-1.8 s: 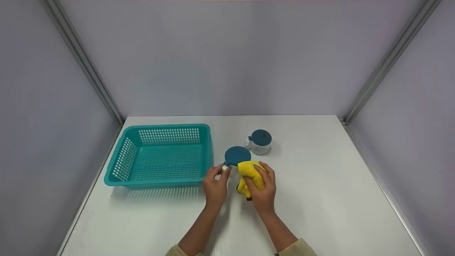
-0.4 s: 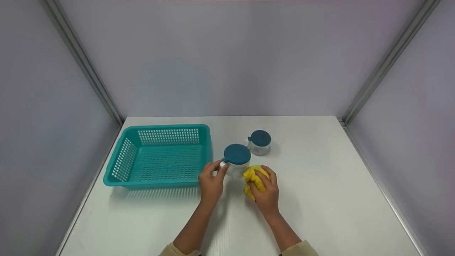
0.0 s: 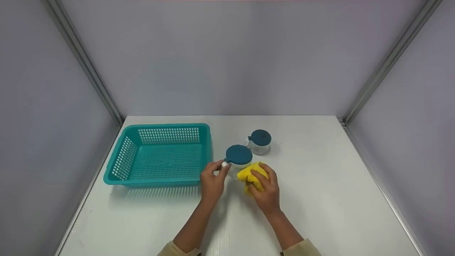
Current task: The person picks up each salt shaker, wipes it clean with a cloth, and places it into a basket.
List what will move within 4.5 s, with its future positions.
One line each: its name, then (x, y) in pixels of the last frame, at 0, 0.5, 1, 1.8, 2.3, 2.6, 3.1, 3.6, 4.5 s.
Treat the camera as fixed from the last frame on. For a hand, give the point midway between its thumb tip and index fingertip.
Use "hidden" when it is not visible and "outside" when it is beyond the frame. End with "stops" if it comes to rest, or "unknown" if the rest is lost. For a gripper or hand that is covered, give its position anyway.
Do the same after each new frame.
yellow cloth: (252, 176) (253, 175) (252, 180) (250, 177) (251, 177) (251, 179) (250, 179) (248, 177) (243, 178)
right hand: (250, 176) (250, 176) (248, 182) (247, 180) (248, 179) (248, 181) (247, 181) (242, 179) (236, 180)

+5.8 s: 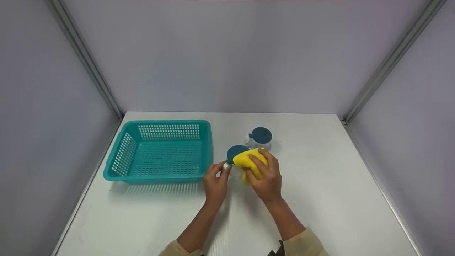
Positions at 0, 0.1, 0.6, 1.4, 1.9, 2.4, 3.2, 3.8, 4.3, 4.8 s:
clear salt shaker with blue lid: (237, 156) (236, 156) (237, 159) (241, 168) (239, 161) (236, 154) (236, 159) (240, 162) (237, 160) (235, 157)
yellow cloth: (250, 163) (250, 163) (253, 162) (250, 158) (241, 162) (241, 162) (253, 162) (259, 160) (255, 164) (251, 168)
right hand: (247, 161) (246, 160) (249, 156) (245, 154) (235, 163) (235, 168) (250, 160) (261, 151) (257, 159) (251, 165)

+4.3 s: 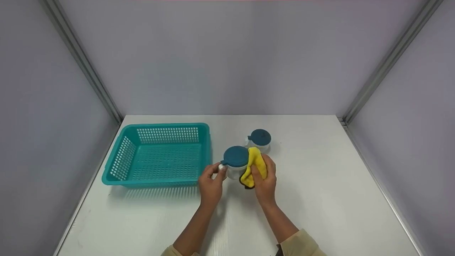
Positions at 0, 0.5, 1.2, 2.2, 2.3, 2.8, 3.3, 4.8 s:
clear salt shaker with blue lid: (236, 162) (234, 159) (228, 154) (213, 152) (210, 152) (192, 149) (173, 148) (142, 156)
yellow cloth: (255, 166) (250, 171) (244, 177) (244, 190) stops
left hand: (224, 166) (222, 163) (215, 158) (200, 157) (197, 157) (179, 154) (160, 154) (128, 154)
right hand: (256, 161) (250, 167) (240, 177) (240, 187) stops

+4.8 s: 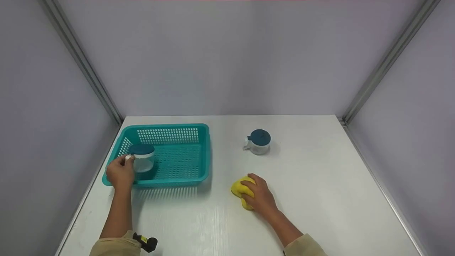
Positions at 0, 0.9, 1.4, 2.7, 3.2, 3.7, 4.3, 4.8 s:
yellow cloth: (244, 191) (244, 191) (248, 190) (278, 184) stops
left hand: (128, 155) (131, 161) (135, 169) (226, 146) (241, 145) (244, 140) (250, 143) (247, 150)
right hand: (241, 190) (241, 190) (245, 188) (276, 180) stops

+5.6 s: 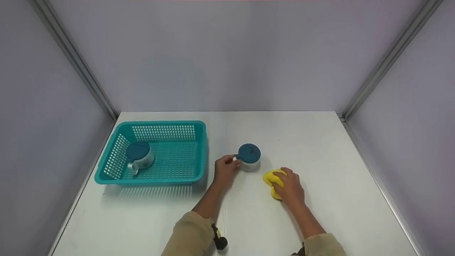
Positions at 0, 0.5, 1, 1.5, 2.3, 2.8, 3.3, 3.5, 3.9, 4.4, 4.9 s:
clear salt shaker with blue lid: (249, 157) (249, 158) (248, 162) (250, 157) (239, 160) (241, 160) (238, 159) (237, 159) (235, 156) stops
yellow cloth: (274, 182) (275, 181) (276, 182) (280, 180) (249, 160) (260, 153) (259, 160) (257, 162) (250, 168) (243, 172) (242, 174)
left hand: (238, 158) (238, 159) (238, 162) (238, 159) (233, 165) (229, 165) (226, 162) (226, 160) stops
right hand: (273, 179) (273, 178) (273, 178) (278, 173) (246, 156) (257, 147) (258, 152) (257, 156) (247, 166) (239, 172) (238, 175)

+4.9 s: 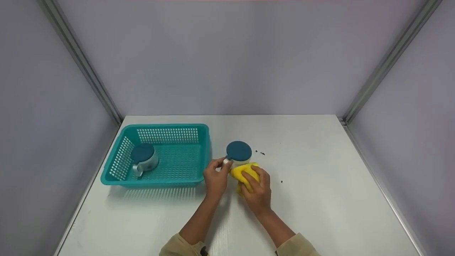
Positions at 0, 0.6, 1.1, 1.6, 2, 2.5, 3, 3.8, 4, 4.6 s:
yellow cloth: (245, 176) (248, 173) (247, 170) (246, 170) (246, 173) (248, 174) (248, 167) (247, 171) stops
right hand: (241, 176) (244, 173) (243, 171) (243, 172) (241, 174) (244, 174) (244, 168) (243, 173) stops

